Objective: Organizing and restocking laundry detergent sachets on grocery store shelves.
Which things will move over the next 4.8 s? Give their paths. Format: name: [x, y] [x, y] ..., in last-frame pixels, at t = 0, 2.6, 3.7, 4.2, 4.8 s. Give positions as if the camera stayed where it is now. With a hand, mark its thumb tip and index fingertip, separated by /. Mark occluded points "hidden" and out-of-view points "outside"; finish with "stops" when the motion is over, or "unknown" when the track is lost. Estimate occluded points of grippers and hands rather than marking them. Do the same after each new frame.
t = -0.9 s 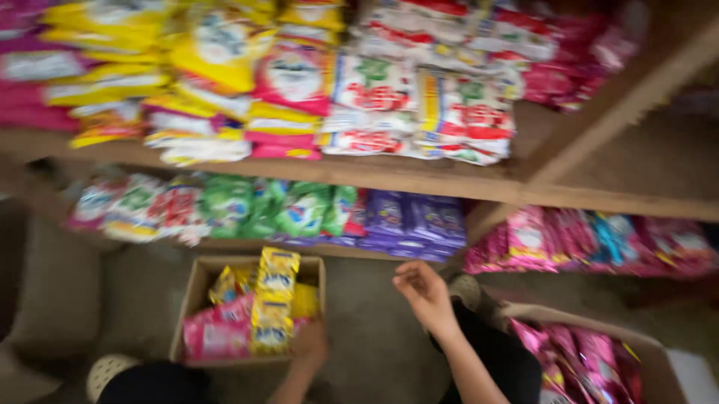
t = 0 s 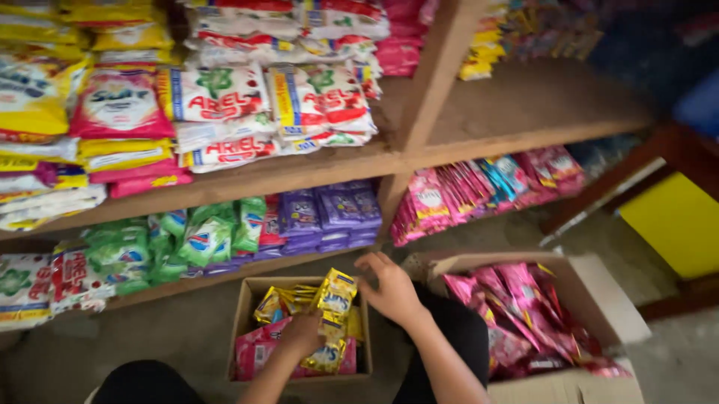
small cardboard box of sachets: [301, 330] [301, 330] hidden hidden [368, 269]
yellow Surf sachet strip: [330, 320] [375, 263] stops

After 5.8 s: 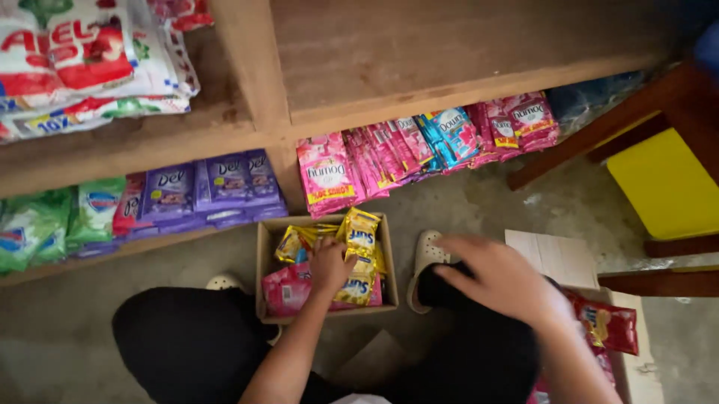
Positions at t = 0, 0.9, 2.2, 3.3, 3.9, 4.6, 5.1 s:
yellow Surf sachet strip: [358, 256] [301, 250] [370, 190] [355, 160] [328, 95] [299, 98] [281, 100]
left hand: [354, 257]/[344, 252] [258, 195]/[261, 182] [339, 209]/[332, 216] [289, 157]/[289, 153] [335, 55]/[342, 44] unknown
right hand: [443, 272]/[440, 245] [327, 283]/[306, 235] [399, 169]/[393, 146] [406, 212]/[415, 144] [472, 183]/[466, 181] unknown

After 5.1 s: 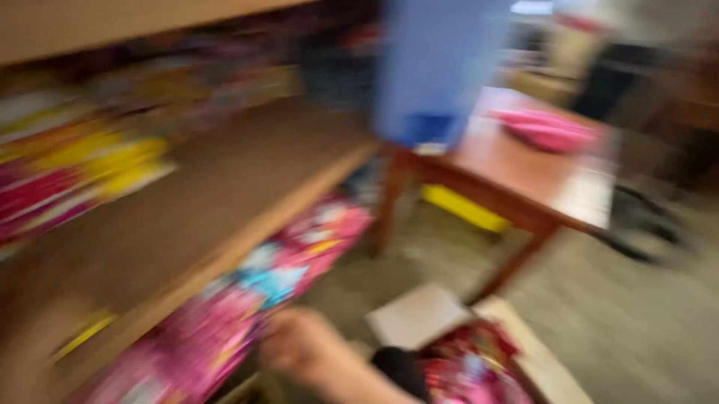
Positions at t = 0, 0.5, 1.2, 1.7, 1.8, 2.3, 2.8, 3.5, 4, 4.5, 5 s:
yellow Surf sachet strip: [84, 337] [40, 258] [39, 266] [45, 277] stops
left hand: [250, 242]/[221, 210] [171, 278]/[97, 249] [153, 312]/[140, 268] outside outside outside outside outside outside outside outside
right hand: [274, 331]/[270, 332] [292, 299]/[293, 306] [287, 309]/[289, 315] [264, 338]/[267, 340] [265, 338]/[264, 338] [264, 346]/[263, 347] outside outside outside outside [236, 397]/[215, 387]

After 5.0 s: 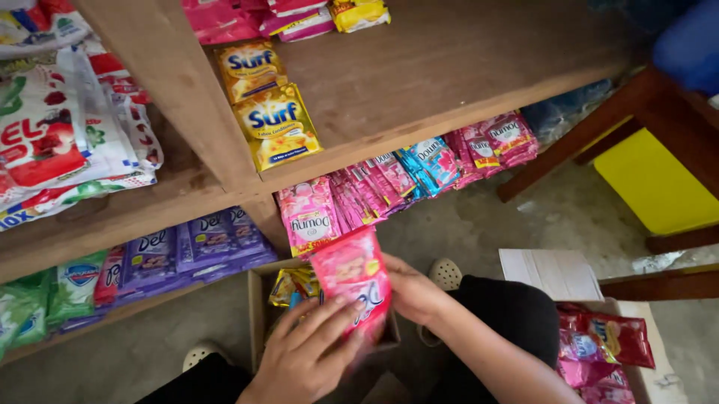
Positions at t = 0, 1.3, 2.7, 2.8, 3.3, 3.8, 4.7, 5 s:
pink Del sachet strip: [353, 283] [403, 243] [338, 318] [340, 309] [330, 324] [332, 314] [366, 300] [381, 316]
left hand: [347, 351]/[353, 336] [361, 315]/[364, 295] [335, 304]/[329, 292] [332, 301]/[327, 292] [317, 286]/[312, 277] [316, 286]/[309, 275] [364, 320]/[346, 269] [367, 377]/[375, 362]
right hand: [370, 273]/[352, 257] [431, 213]/[412, 208] [381, 335]/[359, 309] [386, 338]/[356, 307] [377, 314]/[346, 291] [376, 301]/[363, 294] [393, 277]/[386, 264] [422, 243]/[421, 227]

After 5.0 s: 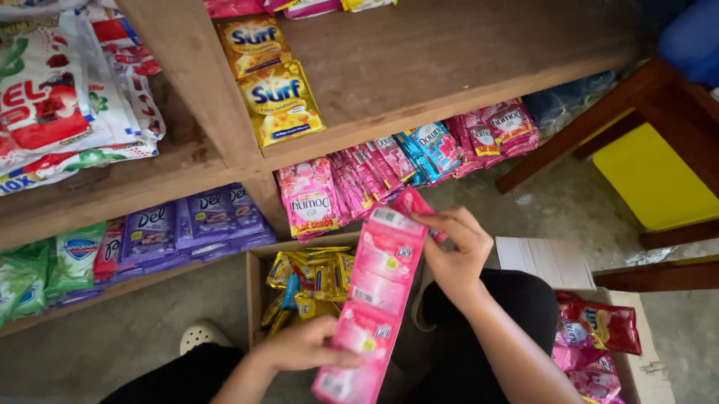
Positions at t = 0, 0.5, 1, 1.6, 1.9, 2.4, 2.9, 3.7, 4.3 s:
pink Del sachet strip: [376, 297] [291, 283] [331, 287] [359, 307] [355, 303] [349, 296] [339, 297] [325, 291] [388, 244]
left hand: [358, 360]/[367, 346] [227, 299]/[300, 243] [332, 320]/[330, 293] outside outside outside outside [320, 272]/[312, 267] [376, 316]/[355, 265]
right hand: [420, 229]/[421, 213] [368, 291]/[367, 285] [370, 295]/[370, 286] [397, 236]/[394, 219] [401, 227]/[399, 212] [426, 203]/[426, 192] [413, 215]/[420, 203] [355, 288]/[335, 256] [404, 230]/[401, 207]

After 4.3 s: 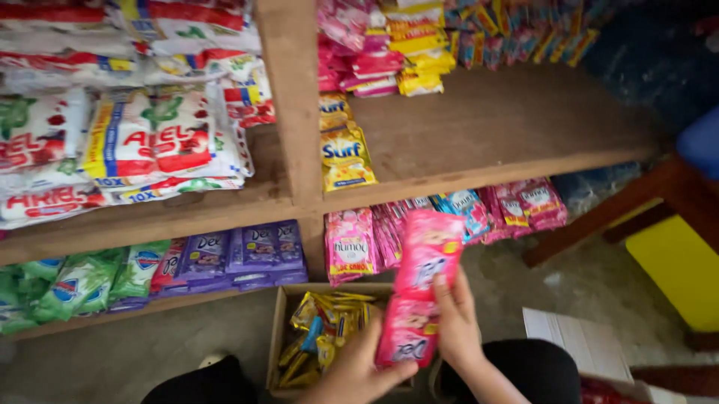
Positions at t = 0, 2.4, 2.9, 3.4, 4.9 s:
pink Del sachet strip: [420, 290] [398, 168] [407, 157] [389, 157] [398, 178]
right hand: [435, 279]/[433, 258] [393, 150]/[391, 134] [388, 179]/[420, 129] [370, 170]/[381, 134] [423, 199]/[429, 180]

